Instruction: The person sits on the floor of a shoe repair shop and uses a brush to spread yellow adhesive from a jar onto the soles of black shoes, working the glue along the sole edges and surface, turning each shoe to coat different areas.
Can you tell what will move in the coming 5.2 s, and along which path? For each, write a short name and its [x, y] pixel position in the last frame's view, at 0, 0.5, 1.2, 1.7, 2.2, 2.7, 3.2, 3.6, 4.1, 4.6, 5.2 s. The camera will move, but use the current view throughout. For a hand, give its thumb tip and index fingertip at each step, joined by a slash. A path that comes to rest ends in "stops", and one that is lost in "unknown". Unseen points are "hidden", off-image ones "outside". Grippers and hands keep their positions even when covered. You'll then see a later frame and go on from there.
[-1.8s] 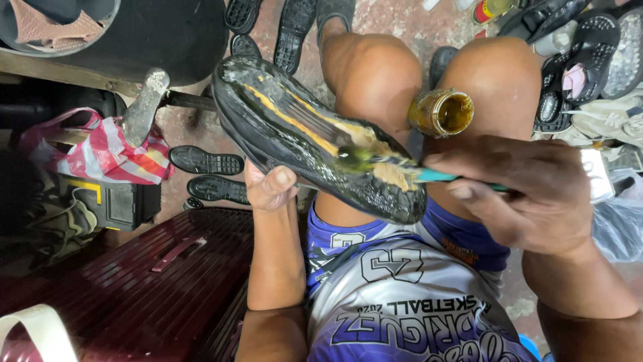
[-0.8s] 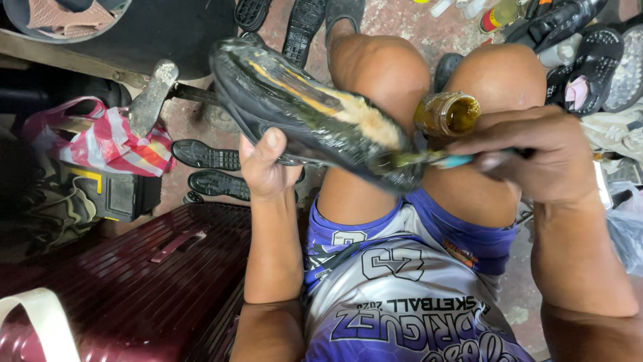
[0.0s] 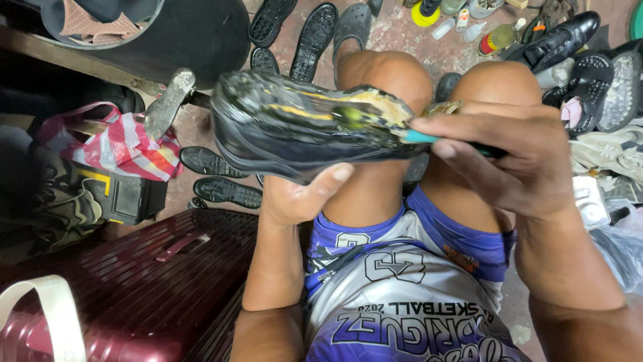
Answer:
black lace-up shoe with stripped sole: [311, 126] [197, 88] [245, 67] [253, 31] [306, 39] [357, 46] [355, 43] [354, 49] [354, 48] [372, 78] [358, 100]
teal-handled glue brush: [417, 135] [561, 104] [533, 138] [576, 134] [457, 117] [448, 55] [484, 33] [477, 57] [467, 56] [477, 52] [495, 19]
left hand: [345, 167]/[340, 133] [207, 107]/[179, 87] [214, 70]/[232, 53] [222, 68]/[241, 38] [265, 89]/[291, 63] [300, 116]/[335, 90] [310, 126]/[342, 99] [318, 129]/[346, 111] [320, 128]/[348, 112] [302, 124]/[335, 98] [284, 134]/[323, 107]
right hand: [442, 145]/[434, 122] [571, 107]/[564, 93] [564, 143]/[539, 139] [612, 143]/[579, 134] [473, 127]/[473, 106] [463, 72]/[463, 48] [496, 50]/[508, 20] [491, 68]/[498, 37] [480, 70]/[485, 42] [490, 67]/[485, 40] [515, 38]/[510, 11]

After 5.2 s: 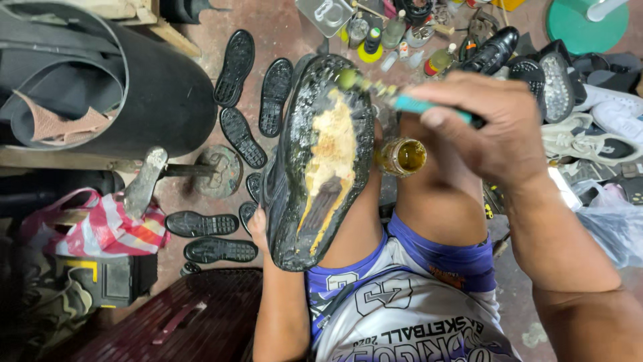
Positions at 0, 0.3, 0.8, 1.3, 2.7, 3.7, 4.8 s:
black lace-up shoe with stripped sole: [320, 163] [321, 163] [308, 152] [301, 105] [310, 204] outside [614, 58]
teal-handled glue brush: [407, 103] [410, 104] [452, 139] [365, 206] outside [340, 260] [312, 236]
glass jar of yellow adhesive: [401, 157] [401, 157] [401, 157] [401, 157] [401, 157] [401, 157] [309, 174]
left hand: [256, 210]/[289, 174] [256, 214]/[291, 172] [256, 204]/[289, 158] [268, 195]/[282, 152] [265, 360]/[295, 243] [392, 224]/[387, 197] [388, 212]/[311, 158]
right hand: [426, 117]/[417, 93] [429, 124]/[417, 103] [466, 148]/[450, 122] [413, 232]/[386, 204] outside/[349, 244] outside outside/[590, 116]

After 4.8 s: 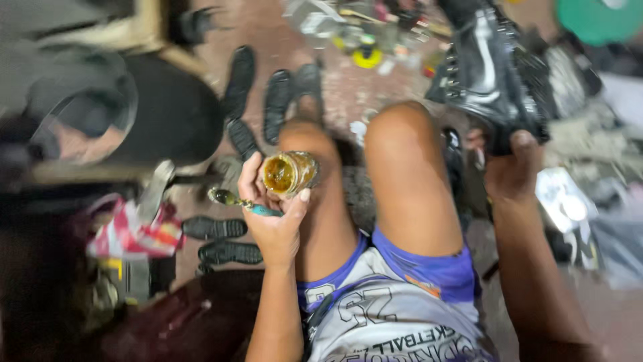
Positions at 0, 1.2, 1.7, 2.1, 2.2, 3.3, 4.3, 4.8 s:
teal-handled glue brush: [253, 207] [133, 245] [134, 243] [126, 240] [115, 227] [484, 127] [574, 115] hidden
glass jar of yellow adhesive: [289, 173] [204, 231] [205, 229] [199, 224] [192, 208] [275, 139] [326, 161] [312, 161]
left hand: [304, 192]/[255, 159] [153, 225]/[128, 226] [155, 222]/[129, 224] [148, 217]/[120, 217] [138, 207]/[103, 206] [285, 150]/[240, 101] [389, 137]/[372, 96] [359, 129]/[343, 83]

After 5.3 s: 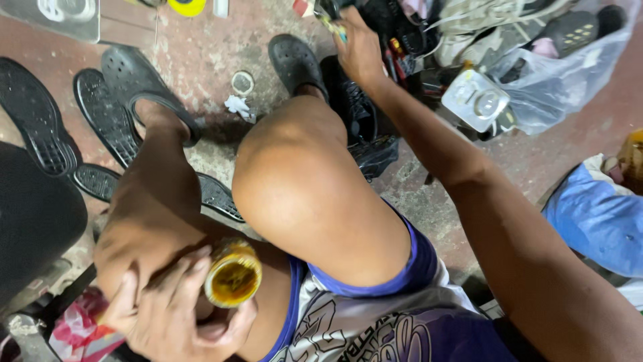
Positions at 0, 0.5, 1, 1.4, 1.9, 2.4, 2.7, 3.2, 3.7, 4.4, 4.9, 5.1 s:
black leather moc-toe shoe: hidden hidden outside [255, 356] [181, 333] outside outside outside [161, 351] outside outside outside
teal-handled glue brush: hidden hidden hidden hidden [273, 309] outside [295, 343] [295, 313] outside outside outside outside
glass jar of yellow adhesive: [233, 275] [280, 280] [273, 284] [268, 287] [262, 291] stops
left hand: [242, 282]/[198, 253] outside outside outside outside outside outside outside outside outside outside outside

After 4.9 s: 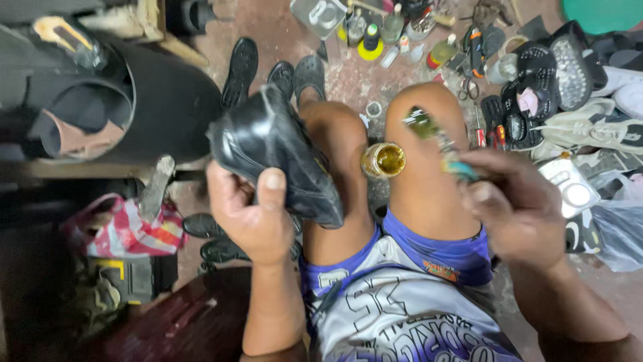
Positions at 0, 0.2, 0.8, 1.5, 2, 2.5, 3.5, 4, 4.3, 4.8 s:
black leather moc-toe shoe: [276, 153] [289, 154] [285, 152] [296, 161] [292, 164] [286, 162] [272, 166] [269, 170] [283, 175] [290, 181]
teal-handled glue brush: [454, 164] [402, 160] [362, 157] [356, 161] [351, 169] [355, 182] [372, 197] [378, 207] [361, 194] [352, 199]
left hand: [272, 171]/[249, 151] [307, 174]/[276, 153] [292, 162]/[271, 144] [270, 141]/[269, 125] [254, 136]/[263, 119] [242, 132]/[255, 122] [241, 142]/[242, 127] [233, 148]/[240, 136] [245, 154]/[254, 140] [238, 154]/[259, 143]
right hand: [470, 187]/[465, 157] [421, 188]/[419, 153] [370, 174]/[368, 144] [367, 178]/[357, 154] [367, 185]/[354, 166] [373, 196]/[355, 178] [392, 206]/[374, 191] [394, 218]/[376, 202] [374, 201]/[361, 185] [377, 204]/[365, 189]

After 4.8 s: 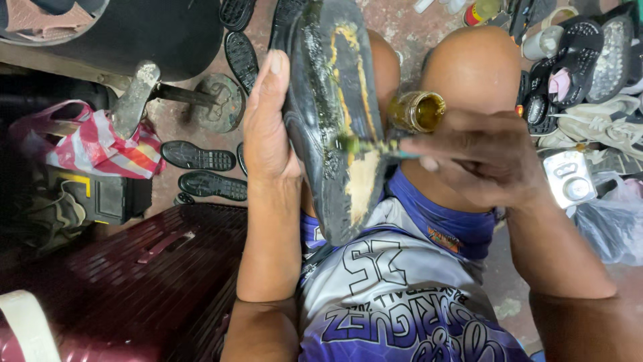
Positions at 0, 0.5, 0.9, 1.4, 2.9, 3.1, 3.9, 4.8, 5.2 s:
black leather moc-toe shoe: [334, 116] [197, 47] [223, 93] [214, 66] [280, 75] [271, 63] [285, 52] [295, 58] [287, 59]
teal-handled glue brush: [402, 153] [514, 136] [448, 119] [497, 134] [380, 119] [455, 101] [395, 121] [380, 125] [397, 134]
left hand: [275, 65]/[304, 57] [113, 58]/[138, 48] [174, 100]/[187, 87] [162, 100]/[181, 77] [217, 92]/[255, 67] [203, 84]/[240, 54] [211, 70]/[266, 45] [209, 83]/[275, 53] [205, 82]/[265, 51]
right hand: [431, 164]/[422, 144] [534, 152]/[530, 130] [463, 124]/[465, 120] [512, 150]/[496, 136] [402, 130]/[395, 109] [469, 121]/[457, 94] [410, 130]/[407, 105] [400, 141]/[395, 112] [416, 147]/[412, 119]

